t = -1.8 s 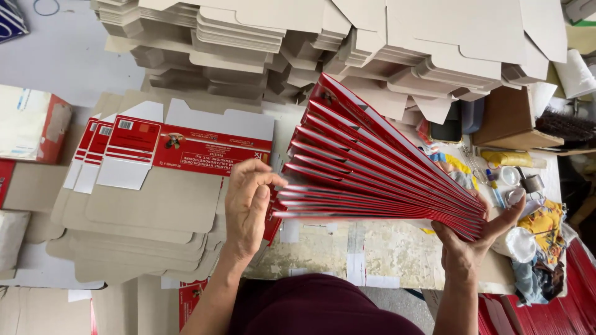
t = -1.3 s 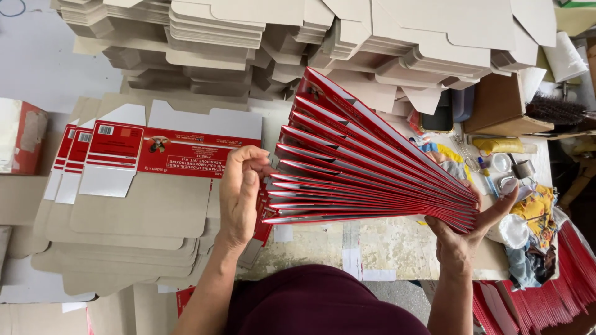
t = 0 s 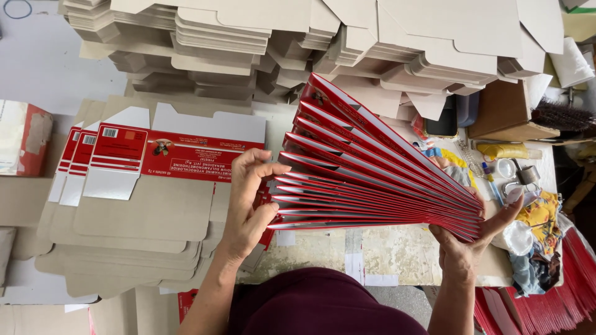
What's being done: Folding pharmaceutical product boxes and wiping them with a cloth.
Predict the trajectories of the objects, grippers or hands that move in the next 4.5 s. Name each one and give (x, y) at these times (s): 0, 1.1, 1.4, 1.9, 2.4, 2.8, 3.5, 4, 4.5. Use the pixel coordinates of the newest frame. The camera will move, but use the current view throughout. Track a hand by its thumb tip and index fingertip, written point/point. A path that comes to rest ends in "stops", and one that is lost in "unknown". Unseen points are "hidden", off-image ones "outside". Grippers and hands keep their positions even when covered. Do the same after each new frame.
stack of folded red cartons: (372, 186) (373, 201) (375, 219) (353, 227) (344, 236) (348, 252) stops
single folded red carton: (382, 133) (370, 150) (351, 176) (299, 153) stops
round yellow, blue and grey cloth: (449, 167) (449, 167) (449, 167) (449, 167) (374, 204) (294, 242) (301, 222) (307, 229) (280, 248)
left hand: (273, 211)/(285, 174) (295, 259)/(274, 154) (305, 256)/(276, 188) (288, 272)/(265, 221) (290, 307)/(259, 223) (295, 312)/(261, 230) (307, 329)/(252, 233) (312, 330)/(244, 234) (315, 317)/(252, 242)
right hand: (430, 224)/(520, 202) (435, 223)/(516, 199) (441, 228)/(520, 182) (452, 184)/(439, 164) unknown

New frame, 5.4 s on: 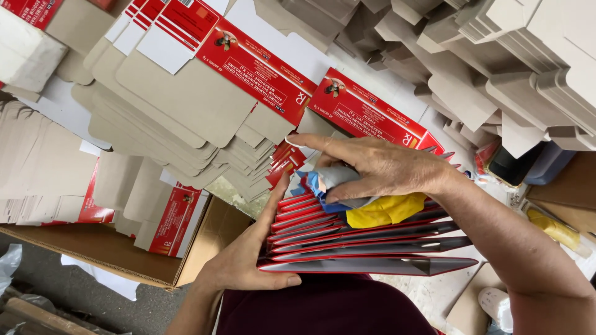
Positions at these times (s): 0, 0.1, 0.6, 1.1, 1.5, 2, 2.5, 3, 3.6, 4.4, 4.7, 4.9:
stack of folded red cartons: (363, 237) (363, 237) (365, 250) (351, 298) (347, 280) (371, 260) (383, 244) (381, 218) (358, 211) outside outside outside
round yellow, blue and grey cloth: (354, 191) (353, 194) (331, 204) (378, 145) (392, 140) (392, 140) (392, 140) (392, 140) (392, 140) (392, 140) (392, 140) hidden
left hand: (297, 281)/(278, 177) (298, 280)/(277, 176) (301, 286)/(276, 190) (310, 286)/(291, 208) (297, 283)/(291, 234) (297, 285)/(247, 187) (289, 207)/(304, 175) (274, 222)/(267, 135) (299, 220)/(279, 172) (51, 156)/(68, 109) (30, 158)/(73, 120) (8, 160)/(33, 128)
right hand: (330, 206)/(294, 137) (334, 212)/(292, 141) (308, 225)/(261, 171) (338, 164)/(334, 73) (388, 265)/(363, 184) (371, 234)/(359, 178) (369, 257)/(378, 162) (430, 218)/(494, 153) (420, 217)/(465, 149) outside outside outside

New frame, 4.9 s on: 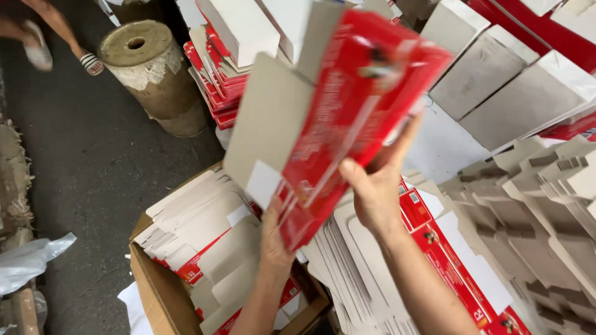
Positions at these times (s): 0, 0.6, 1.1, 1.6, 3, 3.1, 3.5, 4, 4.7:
stack of folded red cartons: (321, 126) (263, 147) (294, 119) (303, 126) (298, 123) stops
white block with orange sides: (360, 115) (371, 126) (468, 90) (388, 89) (355, 117) (358, 117) (362, 112) (358, 122) (351, 102)
white rectangular block: (282, 128) (282, 128) hidden hidden (257, 171) (255, 175) (205, 211) (274, 151) (267, 133)
left hand: (273, 198)/(284, 184) (217, 213)/(229, 204) (243, 166)/(243, 162) (268, 149)/(261, 147) (227, 164)/(213, 169) (215, 177)/(207, 180) (138, 214)/(153, 188) (275, 141)/(225, 127) (265, 131)/(225, 108)
right hand: (356, 156)/(418, 107) (344, 142)/(378, 91) (474, 102)/(505, 55) (405, 92)/(427, 34) (361, 110)/(374, 80) (363, 109)/(375, 80) (365, 111)/(379, 82) (366, 114)/(380, 86) (340, 122)/(382, 75)

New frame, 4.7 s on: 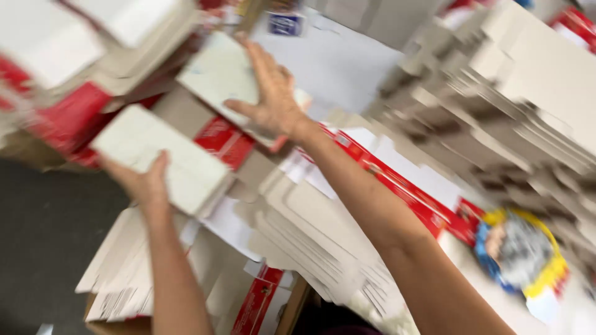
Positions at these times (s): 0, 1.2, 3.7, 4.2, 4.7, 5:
white block with orange sides: (237, 88) (285, 102) stops
red and white carton blank: (363, 200) (358, 185) outside outside outside outside
left hand: (164, 156)/(99, 153) (409, 239)/(397, 194) unknown
right hand: (233, 118)/(249, 49) outside outside outside outside outside

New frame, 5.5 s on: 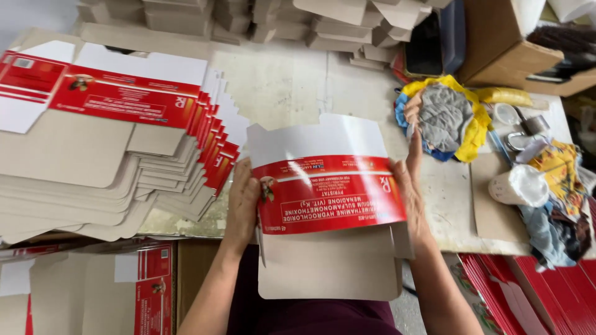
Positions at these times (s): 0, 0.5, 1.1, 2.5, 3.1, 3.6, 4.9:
red and white carton blank: (328, 207) (327, 212) (333, 221) (340, 225) (345, 226) (346, 227) (334, 228)
left hand: (255, 177)/(266, 157) (261, 177)/(243, 146) (278, 186)/(242, 144) (314, 223)/(287, 175) (315, 224)/(287, 175) (312, 226)/(283, 177) (315, 164)/(330, 123)
right hand: (391, 159)/(416, 129) (370, 184)/(410, 134) (379, 205)/(420, 165) (544, 207)/(528, 175) (430, 174)/(419, 163) (432, 183)/(427, 180) (382, 207)/(428, 168)

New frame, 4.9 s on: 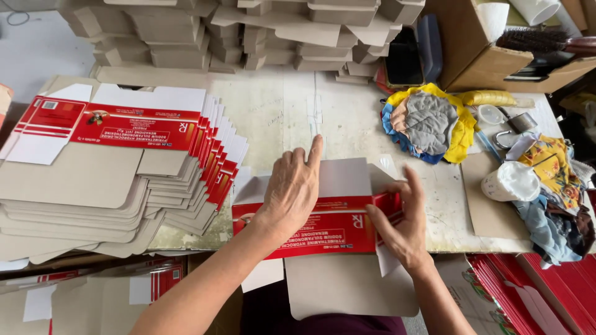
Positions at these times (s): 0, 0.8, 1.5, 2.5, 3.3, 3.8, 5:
red and white carton blank: (326, 233) (354, 250) (348, 253) (326, 221) (313, 215) (313, 214) (329, 212)
red and white carton blank: (102, 144) (102, 144) (102, 144) (102, 144) (102, 144) (102, 144) (142, 156)
left hand: (304, 175)/(313, 136) (362, 239)/(351, 238) (357, 229)/(343, 225) (307, 192)/(308, 167) (459, 311)/(484, 315) (446, 301)/(465, 305) (330, 204)/(319, 184)
right hand: (371, 209)/(409, 168) (357, 212)/(352, 141) (396, 197)/(378, 146) (366, 160)/(353, 124) (341, 164)/(329, 133) (340, 166)/(327, 135) (220, 150)/(194, 119)

